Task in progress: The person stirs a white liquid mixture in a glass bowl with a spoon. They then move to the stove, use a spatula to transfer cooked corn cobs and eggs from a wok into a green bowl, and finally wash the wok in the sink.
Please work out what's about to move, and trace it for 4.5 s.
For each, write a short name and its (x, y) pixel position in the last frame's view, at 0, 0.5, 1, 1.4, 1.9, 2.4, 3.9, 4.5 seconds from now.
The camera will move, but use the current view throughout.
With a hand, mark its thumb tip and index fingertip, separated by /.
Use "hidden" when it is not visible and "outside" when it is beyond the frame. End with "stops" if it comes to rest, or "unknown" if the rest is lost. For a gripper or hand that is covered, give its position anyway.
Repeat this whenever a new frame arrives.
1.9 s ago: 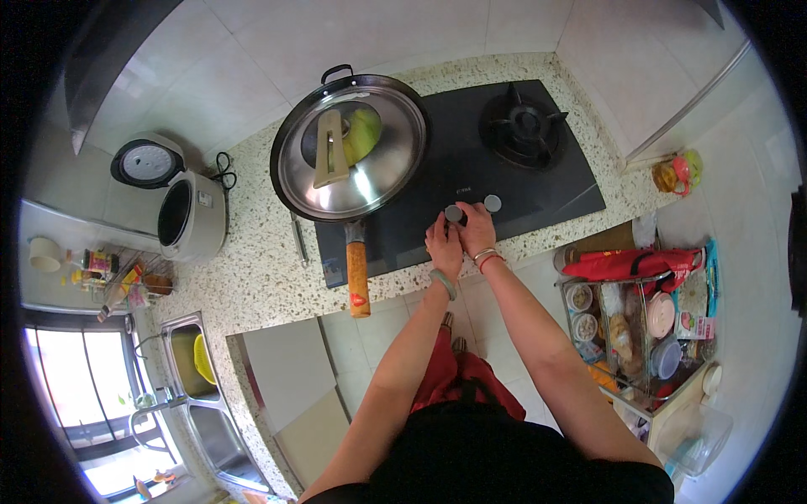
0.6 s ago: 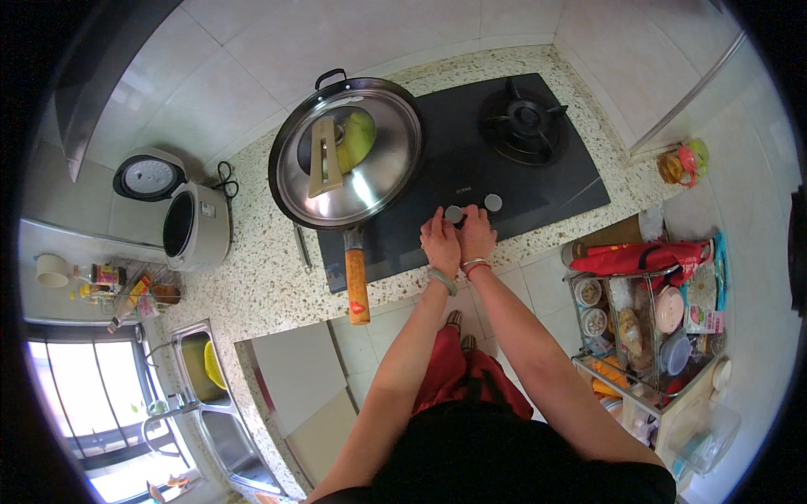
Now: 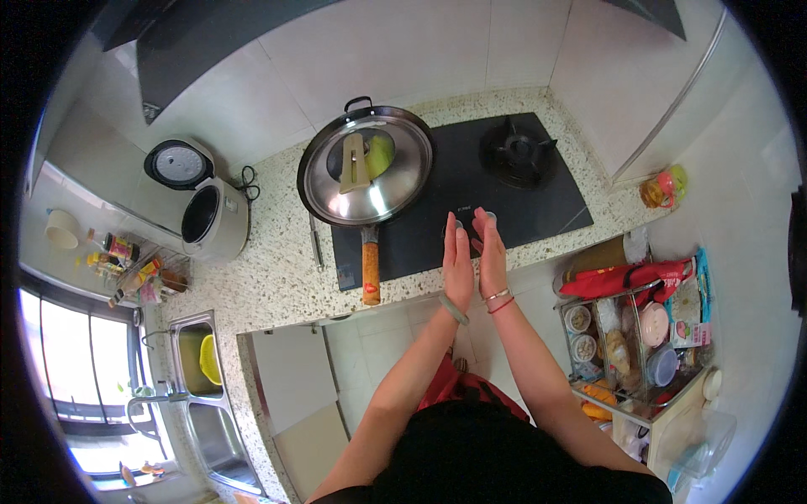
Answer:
left hand: (458, 230)/(451, 213) (494, 234)/(476, 174) (557, 16)/outside outside outside outside (178, 486)/(151, 443) outside
right hand: (493, 220)/(480, 209) (553, 215)/(500, 159) (609, 2)/outside unknown

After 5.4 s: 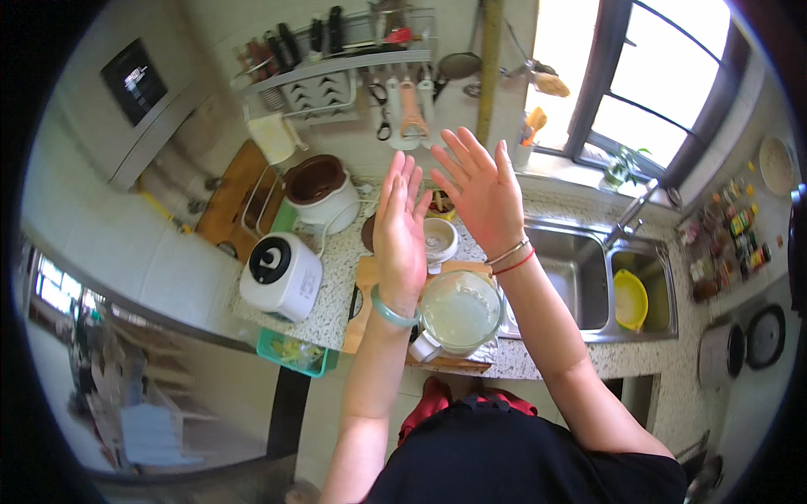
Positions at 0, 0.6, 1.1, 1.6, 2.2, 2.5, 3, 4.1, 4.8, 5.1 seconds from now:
white long-handled plastic utensil: hidden hidden hidden (529, 127) (568, 127) (565, 164) (511, 276) (452, 290) (441, 289) (450, 273)
left hand: (399, 176)/(402, 152) (545, 155)/(534, 143) (538, 159)/(528, 151) (548, 131)/(540, 130) (565, 137)/(552, 128) (574, 165)/(561, 159) (481, 255)/(484, 254) (447, 347)/(409, 304) stops
right hand: (508, 143)/(460, 131) (556, 146)/(542, 140) (546, 139)/(543, 133) (533, 133)/(532, 125) (573, 127)/(573, 119) (568, 170)/(569, 154) (542, 311)/(528, 273) (450, 286)/(452, 293) (437, 289)/(442, 294) (453, 260)/(447, 270)

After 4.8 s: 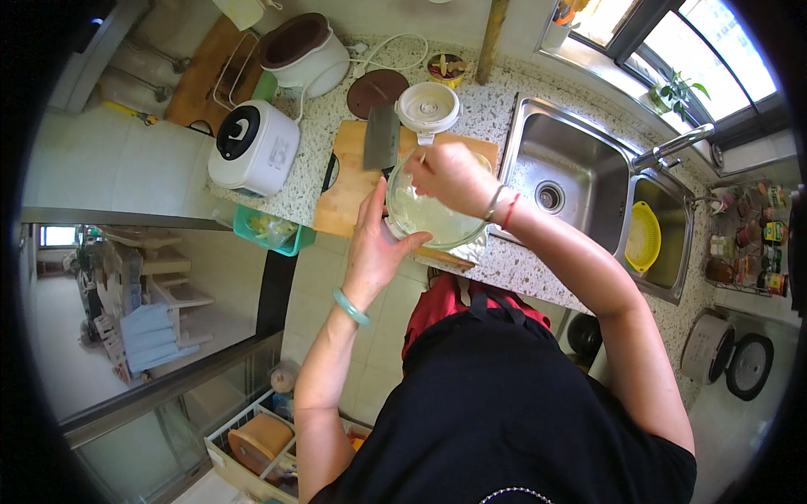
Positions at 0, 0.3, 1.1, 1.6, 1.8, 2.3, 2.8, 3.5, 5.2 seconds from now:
white long-handled plastic utensil: (420, 166) (430, 148) (429, 163) (426, 167) (415, 168) (415, 178) (409, 188) (412, 165) (401, 187)
left hand: (424, 236)/(383, 177) (428, 240)/(381, 180) (422, 242)/(381, 183) (420, 244)/(381, 185) (419, 241)/(383, 185) (420, 246)/(384, 179) (419, 247)/(378, 182) (420, 251)/(378, 185) (419, 254)/(375, 190)
right hand: (414, 166)/(422, 173) (435, 131)/(428, 144) (428, 156)/(426, 166) (426, 158)/(422, 166) (411, 163)/(407, 166) (416, 176)/(408, 176) (409, 192)/(407, 197) (415, 151)/(407, 160) (401, 180)/(403, 182)

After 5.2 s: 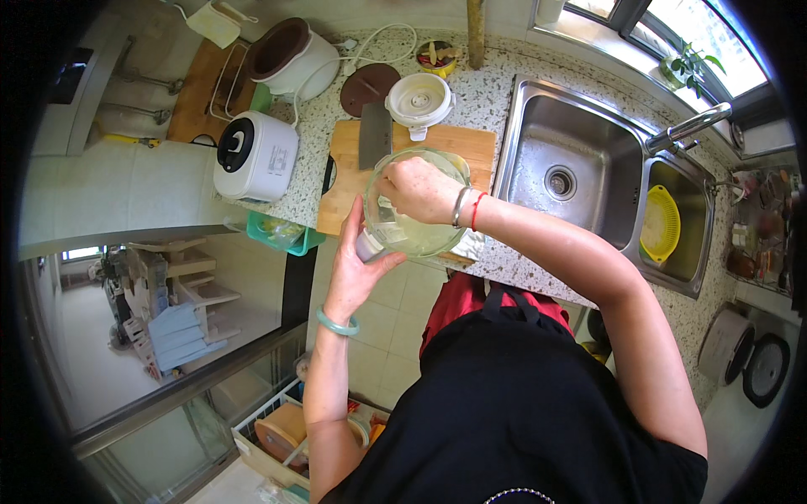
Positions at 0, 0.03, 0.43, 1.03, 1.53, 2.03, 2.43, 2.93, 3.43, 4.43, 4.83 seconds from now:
white long-handled plastic utensil: (385, 193) (386, 191) (383, 199) (386, 220) (391, 210) (389, 218) (387, 224) (397, 222) (404, 224) (417, 233) (413, 233)
left hand: (407, 258)/(361, 196) (407, 259)/(361, 196) (407, 258)/(359, 196) (416, 262)/(360, 188) (415, 263)/(361, 189) (414, 265)/(365, 190) (414, 262)/(366, 189) (413, 264)/(370, 185) (418, 262)/(370, 188) (428, 267)/(380, 187) (429, 266)/(384, 188)
right hand: (382, 187)/(388, 187) (383, 185)/(388, 186) (380, 201)/(387, 198) (399, 222)/(402, 219) (394, 210)/(403, 210) (396, 216)/(397, 212) (397, 230)/(399, 224) (403, 225)/(404, 223) (407, 228)/(410, 223) (430, 244)/(436, 241) (421, 238)/(434, 238)

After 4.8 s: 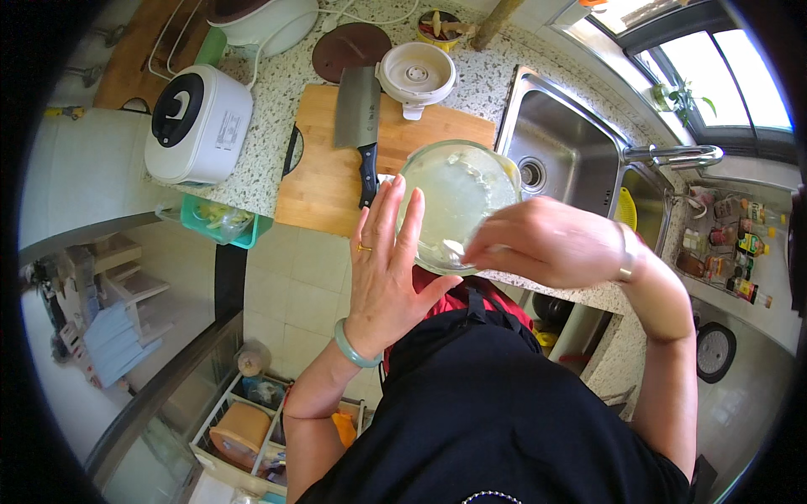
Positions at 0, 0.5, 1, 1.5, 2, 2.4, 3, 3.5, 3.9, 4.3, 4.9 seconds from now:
white long-handled plastic utensil: (463, 251) (476, 242) (492, 238) (507, 232) (508, 217) (513, 207) (484, 206) (482, 208) (483, 202) (483, 196) (483, 184)
left hand: (453, 279)/(416, 188) (463, 276)/(421, 190) (473, 282)/(446, 191) stops
right hand: (481, 261)/(484, 257) (488, 248)/(487, 245) (503, 241)/(505, 237) (528, 233)/(530, 234) (530, 216)/(536, 221) (545, 214)/(548, 218) (511, 212)/(509, 211) (506, 207)/(504, 205) (512, 215)/(496, 198) (514, 198)/(500, 189) (513, 193)/(502, 179)

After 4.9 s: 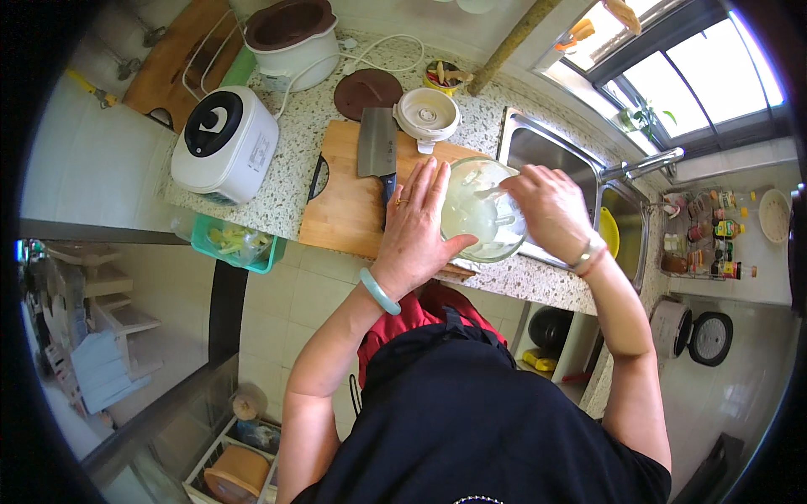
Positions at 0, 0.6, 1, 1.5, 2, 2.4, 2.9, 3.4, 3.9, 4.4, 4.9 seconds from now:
white long-handled plastic utensil: (496, 192) (507, 174) (505, 174) (498, 171) (487, 170) (480, 176) (473, 175) (460, 176) (469, 180) (513, 170) (470, 212)
left hand: (466, 239)/(439, 162) (469, 209)/(447, 145) (459, 203)/(442, 147) (456, 204)/(440, 148) (442, 173)/(442, 152) (425, 162)/(434, 153) (425, 165)/(438, 155) (431, 167)/(442, 156) (445, 168)/(446, 150) (444, 179)/(449, 151) (445, 180)/(450, 151)
right hand: (520, 196)/(510, 186) (537, 196)/(519, 181) (533, 194)/(519, 180) (521, 191)/(508, 176) (510, 184)/(499, 172) (503, 191)/(491, 178) (497, 187)/(484, 172) (485, 187)/(470, 174) (496, 182)/(484, 173) (544, 169)/(538, 161) (485, 216)/(476, 207)

